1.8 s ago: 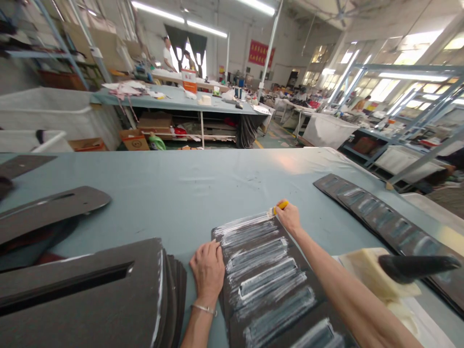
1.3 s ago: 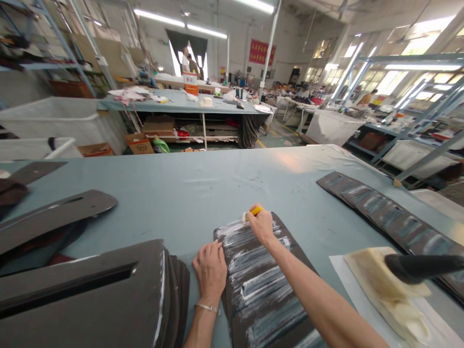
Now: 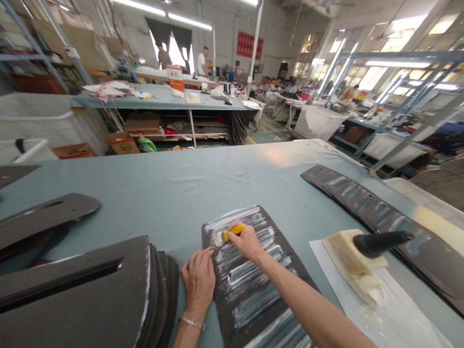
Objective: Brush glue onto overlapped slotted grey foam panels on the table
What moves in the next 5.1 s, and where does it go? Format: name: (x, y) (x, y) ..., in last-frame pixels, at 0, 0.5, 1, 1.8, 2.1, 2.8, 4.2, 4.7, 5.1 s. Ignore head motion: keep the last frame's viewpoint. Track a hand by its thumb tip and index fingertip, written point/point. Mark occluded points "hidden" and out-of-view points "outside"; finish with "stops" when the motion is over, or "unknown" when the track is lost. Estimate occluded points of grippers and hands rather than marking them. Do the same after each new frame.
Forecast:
yellow-handled glue brush: (231, 233) (226, 229) (260, 222) (284, 229) (245, 253) (289, 237) (313, 263) outside (288, 337)
left hand: (211, 259)/(216, 253) (213, 254)/(216, 248) (206, 257)/(208, 249) (215, 275)/(219, 267) (216, 288)/(219, 277) (219, 292)/(221, 281) (232, 337)/(235, 319) outside outside
right hand: (232, 233)/(230, 233) (226, 229)/(224, 228) (260, 224)/(259, 223) (283, 226)/(282, 228) (247, 253)/(244, 252) (291, 236)/(289, 236) (311, 258)/(308, 260) outside (292, 338)/(286, 338)

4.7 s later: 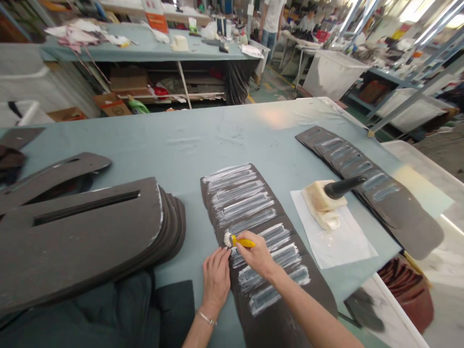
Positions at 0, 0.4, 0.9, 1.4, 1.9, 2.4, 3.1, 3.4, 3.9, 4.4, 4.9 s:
yellow-handled glue brush: (240, 242) (256, 235) (259, 238) (295, 219) (258, 229) (283, 215) (250, 264) (304, 231) (254, 275) (267, 280) (254, 300)
left hand: (228, 264)/(233, 252) (229, 262)/(233, 252) (230, 261)/(233, 251) (230, 262)/(233, 252) (227, 252)/(228, 245) (224, 251)/(226, 242) (234, 282)/(236, 269) (235, 283)/(237, 269) (241, 301)/(243, 285) (241, 301)/(242, 284) (245, 321)/(247, 303)
right hand: (244, 239)/(240, 239) (258, 235)/(255, 236) (260, 240)/(257, 239) (291, 221)/(288, 220) (258, 233)/(254, 230) (283, 218)/(279, 217) (252, 264)/(246, 263) (302, 232)/(299, 232) (258, 276)/(252, 273) (274, 276)/(267, 273) (259, 301)/(252, 298)

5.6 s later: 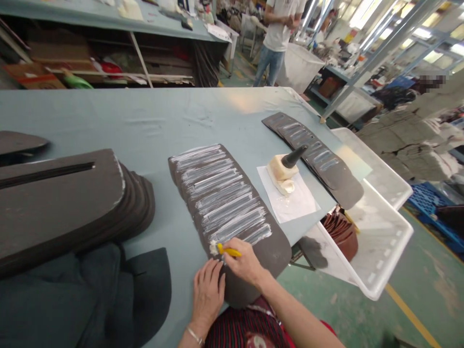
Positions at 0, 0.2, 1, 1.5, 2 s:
yellow-handled glue brush: (226, 250) (270, 222) (281, 225) (232, 245) (266, 245)
left hand: (223, 277)/(224, 264) (225, 276)/(224, 263) (227, 279)/(227, 267) (220, 260)/(221, 251) (215, 264)/(215, 254)
right hand: (229, 252)/(223, 251) (271, 223)/(268, 222) (282, 225)/(279, 225) (235, 245)/(230, 244) (267, 246)/(262, 245)

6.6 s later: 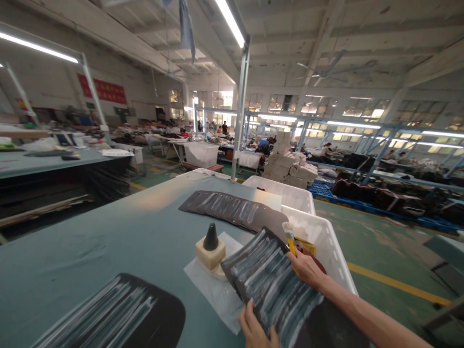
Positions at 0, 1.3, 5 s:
yellow-handled glue brush: (291, 244) (236, 182) (148, 267)
bunch of overlapped slotted grey foam panels: (290, 300) (243, 204) (212, 203)
bunch of overlapped slotted grey foam panels: (120, 317) (120, 317) outside
left hand: (262, 323)/(252, 298) (229, 202)/(223, 197) unknown
right hand: (297, 261)/(290, 261) (237, 188)/(236, 188) (142, 285)/(136, 282)

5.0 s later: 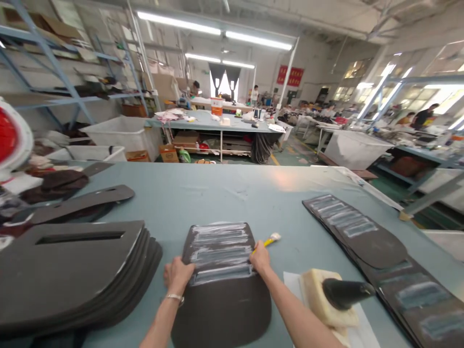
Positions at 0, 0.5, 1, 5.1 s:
yellow-handled glue brush: (267, 244) (266, 229) outside outside
bunch of overlapped slotted grey foam panels: (221, 276) (230, 245) outside hidden
right hand: (257, 254)/(255, 247) (259, 257)/(257, 242) outside unknown

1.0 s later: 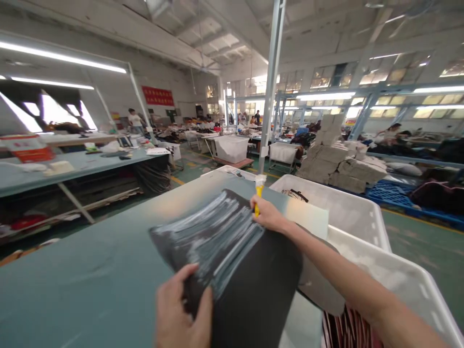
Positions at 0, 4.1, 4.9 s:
bunch of overlapped slotted grey foam panels: (228, 266) hidden outside

